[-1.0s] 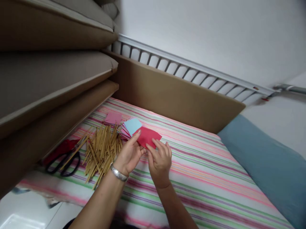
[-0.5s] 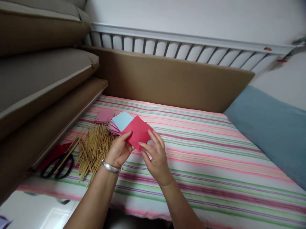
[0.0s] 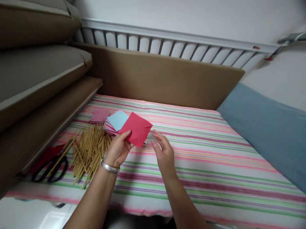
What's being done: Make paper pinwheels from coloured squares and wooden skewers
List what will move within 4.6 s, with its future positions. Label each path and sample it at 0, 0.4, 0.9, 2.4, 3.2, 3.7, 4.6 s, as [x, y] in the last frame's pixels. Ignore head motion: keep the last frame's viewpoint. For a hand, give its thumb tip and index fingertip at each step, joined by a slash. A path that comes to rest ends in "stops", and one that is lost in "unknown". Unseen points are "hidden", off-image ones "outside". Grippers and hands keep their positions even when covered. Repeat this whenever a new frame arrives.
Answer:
red paper square pinwheel: [136, 129] [141, 134] [142, 140] [134, 134] [134, 138] [137, 131] [137, 139]
left hand: [132, 131]/[133, 127] [137, 135]/[138, 132] [135, 132]/[141, 130] [134, 135]/[133, 130] [134, 138]/[135, 135] [140, 140]/[141, 133] [134, 135]/[135, 133]
right hand: [153, 141]/[151, 135] [151, 139]/[149, 136] [154, 145]/[144, 141] [147, 145]/[142, 139] [152, 147]/[143, 142] [141, 146]/[139, 135] [152, 140]/[157, 128]

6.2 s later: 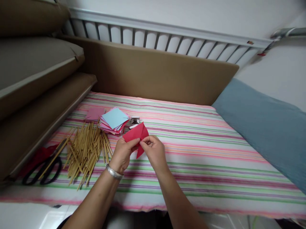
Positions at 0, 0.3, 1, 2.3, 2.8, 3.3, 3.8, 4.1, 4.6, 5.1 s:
red paper square pinwheel: [138, 137] [138, 140] [141, 140] [138, 140] [138, 141] [141, 144] [146, 151] [151, 147] [144, 142] [129, 137]
left hand: [142, 138]/[140, 134] [140, 139]/[137, 134] [142, 140]/[142, 139] [140, 143]/[139, 142] [140, 145]/[139, 145] [140, 147]/[137, 148] [144, 155]/[140, 156] [145, 147]/[142, 138] [146, 140]/[146, 139] [129, 134]/[128, 134]
right hand: [141, 141]/[142, 144] [144, 138]/[148, 130] [144, 138]/[146, 130] [140, 144]/[140, 145] [140, 147]/[140, 148] [144, 146]/[145, 132] [145, 153]/[143, 136] [148, 147]/[147, 135] [145, 139]/[148, 131] [143, 147]/[135, 143]

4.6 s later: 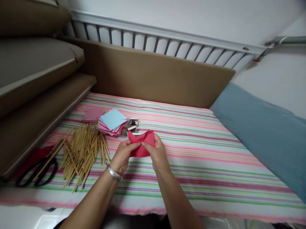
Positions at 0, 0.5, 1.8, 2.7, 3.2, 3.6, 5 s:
red paper square pinwheel: [142, 144] [127, 139] [136, 146] [144, 156] [144, 145] [129, 138] [134, 144]
left hand: [143, 142]/[144, 141] [127, 135]/[126, 135] [139, 147]/[140, 145] [140, 157]/[141, 155] [146, 143]/[145, 141] [131, 136]/[130, 135] [139, 145]/[138, 144]
right hand: [142, 141]/[145, 133] [141, 149]/[132, 145] [140, 148]/[140, 149] [145, 156]/[139, 146] [145, 142]/[147, 135] [145, 143]/[144, 137] [140, 146]/[139, 148]

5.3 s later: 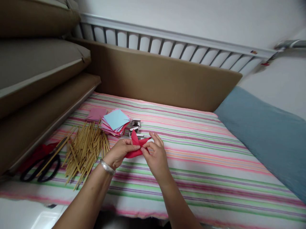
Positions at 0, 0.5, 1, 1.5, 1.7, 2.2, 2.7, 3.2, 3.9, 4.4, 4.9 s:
red paper square pinwheel: [138, 145] [136, 146] [141, 153] [140, 152] [122, 135] [93, 122] [87, 123] [89, 123] [97, 125] [107, 126] [127, 138]
left hand: [142, 147]/[141, 148] [137, 145]/[136, 145] [143, 152]/[142, 152] [141, 151]/[141, 150] [123, 138]/[122, 136] [93, 125]/[90, 125] [88, 124]/[85, 123] [91, 125]/[88, 123] [98, 126]/[96, 124] [106, 128]/[104, 128] [129, 139]/[128, 137]
right hand: [143, 147]/[142, 149] [148, 143]/[149, 135] [141, 152]/[145, 138] [140, 151]/[144, 138] [149, 142]/[151, 134] [139, 145]/[138, 142] [140, 146]/[138, 146] [133, 148]/[133, 147] [146, 159]/[144, 162] [147, 165]/[142, 162] [146, 162]/[142, 163]

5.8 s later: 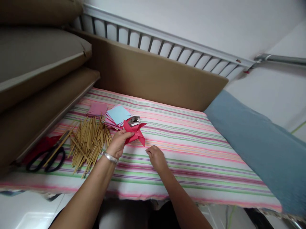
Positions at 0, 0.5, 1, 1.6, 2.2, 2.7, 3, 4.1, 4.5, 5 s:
red paper square pinwheel: [134, 132] [136, 132] [136, 133] [137, 132] [138, 133] [138, 133] [138, 133] [145, 136] stops
small metal pin: [147, 151] [148, 150] [147, 151] [148, 147] [149, 149] [149, 146] [149, 144] [146, 139] stops
left hand: [137, 133]/[135, 132] [137, 132]/[136, 131] [138, 133]/[136, 132] [139, 134]/[137, 132] [140, 133]/[139, 133] [140, 134]/[138, 133] [140, 134]/[138, 133] [148, 138]/[147, 135] stops
right hand: [149, 151]/[145, 153] [153, 148]/[148, 147] [150, 150]/[146, 152] [153, 147]/[147, 147] [151, 150]/[147, 149] [152, 147]/[148, 147] [152, 145]/[148, 146] [148, 141]/[146, 140] stops

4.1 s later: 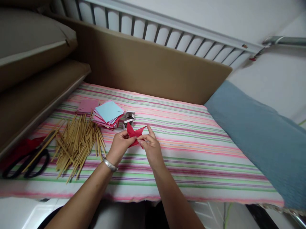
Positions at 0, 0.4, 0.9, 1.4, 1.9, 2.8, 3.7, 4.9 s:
red paper square pinwheel: [135, 135] [135, 136] [136, 137] [137, 138] [136, 139] [136, 139] [122, 132] [99, 141]
light blue paper square: [109, 111] [109, 111] [109, 111] [109, 111] [109, 111] [109, 111] [109, 111] [106, 93]
left hand: [139, 137]/[138, 133] [139, 138]/[138, 136] [139, 139]/[139, 136] [139, 138]/[138, 135] [139, 139]/[138, 138] [140, 138]/[137, 139] [122, 131]/[123, 129] [98, 142]/[103, 141]
right hand: [139, 140]/[137, 139] [139, 140]/[137, 139] [139, 140]/[139, 139] [138, 139]/[139, 139] [138, 140]/[140, 139] [138, 139]/[140, 138] [141, 132]/[139, 132] [121, 100]/[116, 97]

